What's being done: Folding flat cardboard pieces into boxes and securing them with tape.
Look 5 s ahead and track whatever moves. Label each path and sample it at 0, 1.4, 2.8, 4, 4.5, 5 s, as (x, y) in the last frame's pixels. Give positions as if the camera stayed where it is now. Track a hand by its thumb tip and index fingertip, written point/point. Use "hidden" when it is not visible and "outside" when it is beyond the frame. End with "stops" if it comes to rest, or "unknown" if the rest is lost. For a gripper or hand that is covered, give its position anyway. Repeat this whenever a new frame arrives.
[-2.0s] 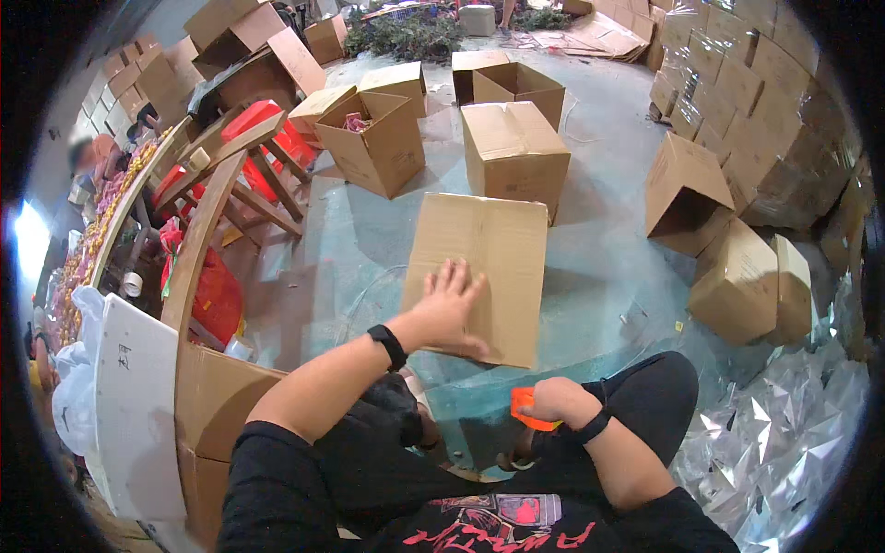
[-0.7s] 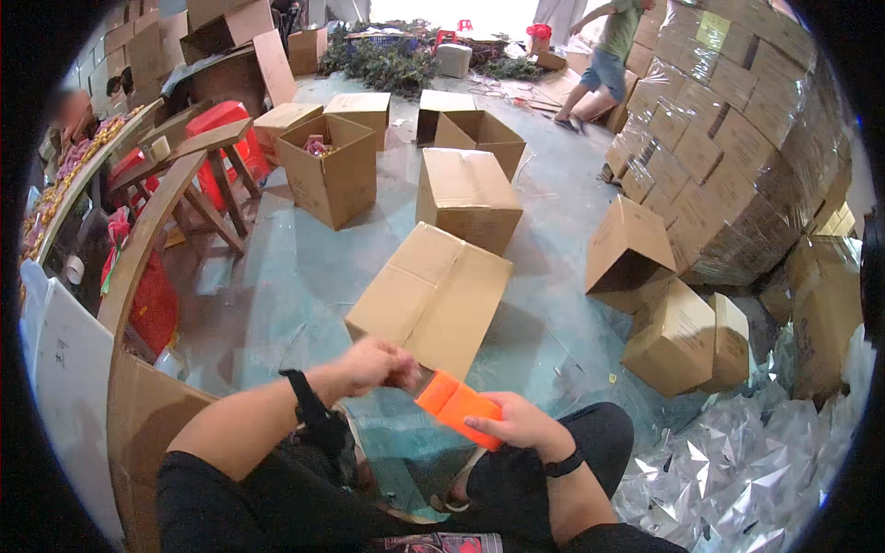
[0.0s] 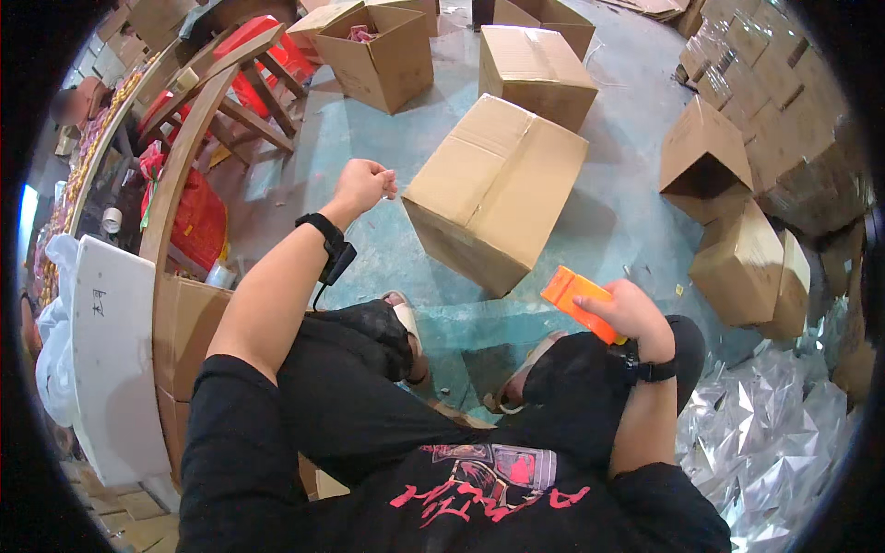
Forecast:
taped cardboard box: (494, 191) (511, 220) (470, 207) (482, 184) (476, 172) (491, 198)
orange tape dispenser with tape roll: (582, 304) (497, 326) (551, 277) (566, 284) (529, 310) (501, 347)
left hand: (392, 173)/(391, 183) (435, 180)/(404, 168) (366, 205)/(375, 212) (383, 143)/(388, 138) (381, 113)/(392, 101) (433, 140)/(446, 126)
right hand: (580, 302)/(599, 314) (481, 323)/(505, 315) (553, 270)/(570, 275) (546, 244)/(570, 269) (503, 309)/(511, 302) (480, 345)/(478, 342)

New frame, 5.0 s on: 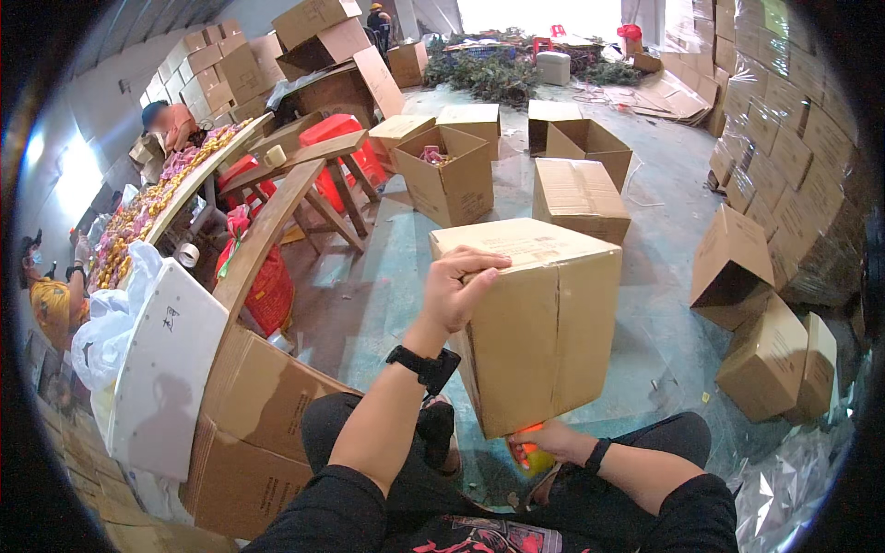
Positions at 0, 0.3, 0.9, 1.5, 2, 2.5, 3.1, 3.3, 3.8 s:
taped cardboard box: (532, 321) (543, 303) (522, 135) stops
orange tape dispenser with tape roll: (530, 445) (530, 438) (651, 316) (644, 320) (641, 326) stops
left hand: (493, 273)/(503, 263) (512, 285)/(516, 251) (430, 301)/(421, 246) (379, 241)/(381, 202) (240, 364)/(200, 352) (266, 425)/(226, 409) (261, 446)/(223, 436) (291, 469)/(255, 453) (313, 452)/(291, 459)
right hand: (512, 442)/(510, 440) (514, 426)/(515, 423) (663, 305)/(657, 305) (653, 307)/(647, 309) (653, 306)/(646, 307) (656, 303)/(646, 296) stops

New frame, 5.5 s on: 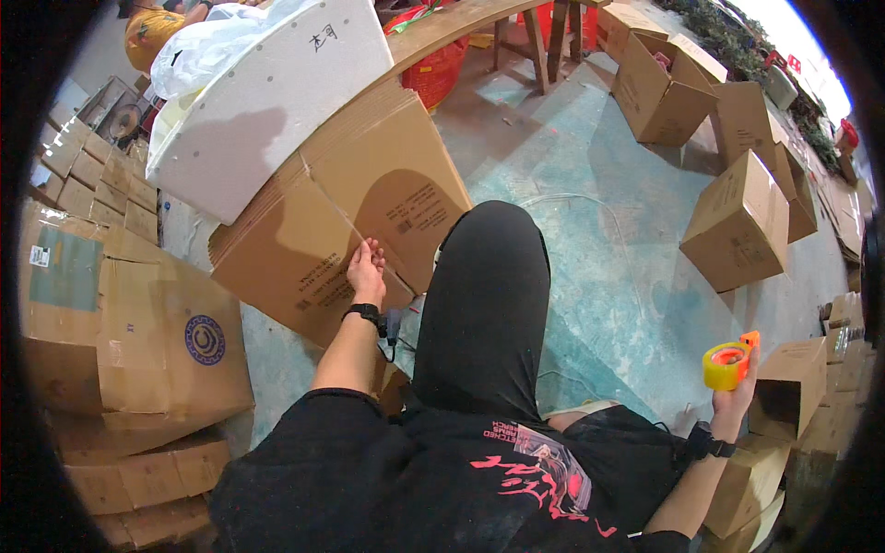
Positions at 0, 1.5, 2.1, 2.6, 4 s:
left hand: (364, 243)/(371, 241) (349, 233)/(361, 241) stops

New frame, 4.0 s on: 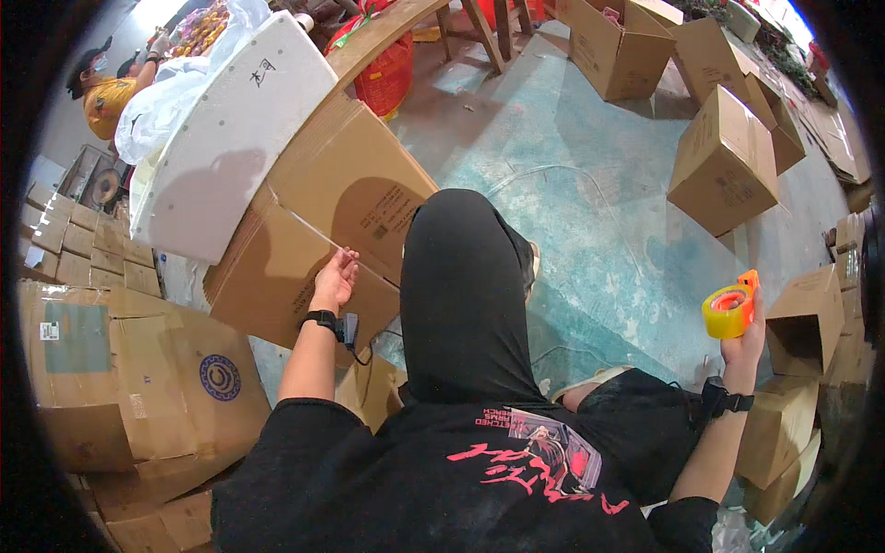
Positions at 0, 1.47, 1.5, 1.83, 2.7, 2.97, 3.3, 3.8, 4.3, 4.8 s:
left hand: (337, 250)/(346, 251) (345, 263)/(347, 257) (346, 265)/(347, 259) (347, 255)/(352, 254) (333, 255)/(352, 269) (332, 253)/(353, 269) (329, 252)/(351, 270) (330, 246)/(349, 269) (329, 245)/(351, 265) (346, 239)/(362, 259)

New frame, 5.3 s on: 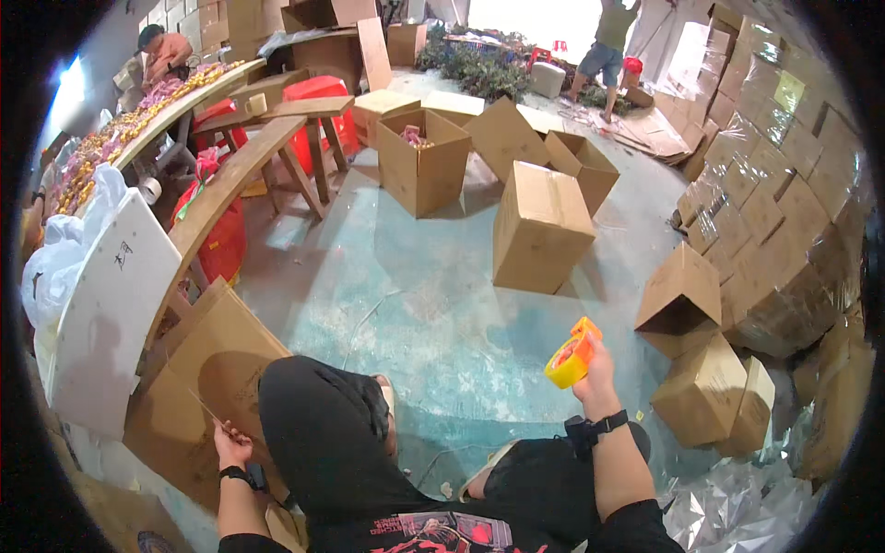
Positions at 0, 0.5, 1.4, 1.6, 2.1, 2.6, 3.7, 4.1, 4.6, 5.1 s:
tied bundle of flat cardboard: (207, 394) (208, 397) (207, 396) (206, 398) (206, 397) (206, 397) (208, 393) (208, 393) (204, 408) (220, 413)
left hand: (212, 420)/(227, 427) (229, 421)/(233, 422) (238, 435)/(246, 435) (244, 442)/(250, 442) (212, 413)/(225, 416) (211, 406)/(230, 424) (216, 409)/(234, 428) (215, 410)/(232, 428) (214, 416)/(227, 431) (240, 434)/(237, 430)

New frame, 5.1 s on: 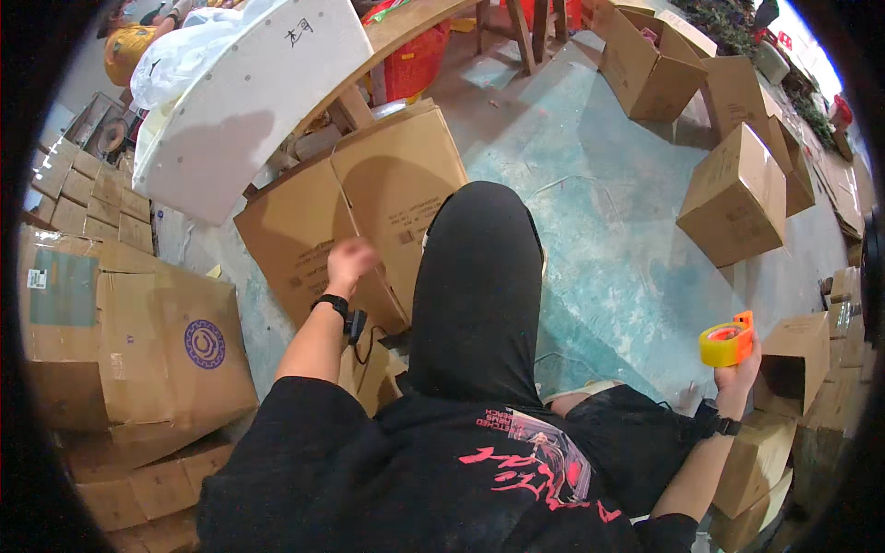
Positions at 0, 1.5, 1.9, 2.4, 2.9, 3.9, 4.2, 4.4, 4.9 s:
left hand: (366, 248)/(363, 244) (364, 251)/(368, 239) (367, 247)/(368, 239) (360, 239)/(359, 235) (364, 232)/(360, 228) (361, 228)/(354, 226) (368, 231)/(355, 232) (370, 236)/(360, 236) (367, 236)/(362, 241)

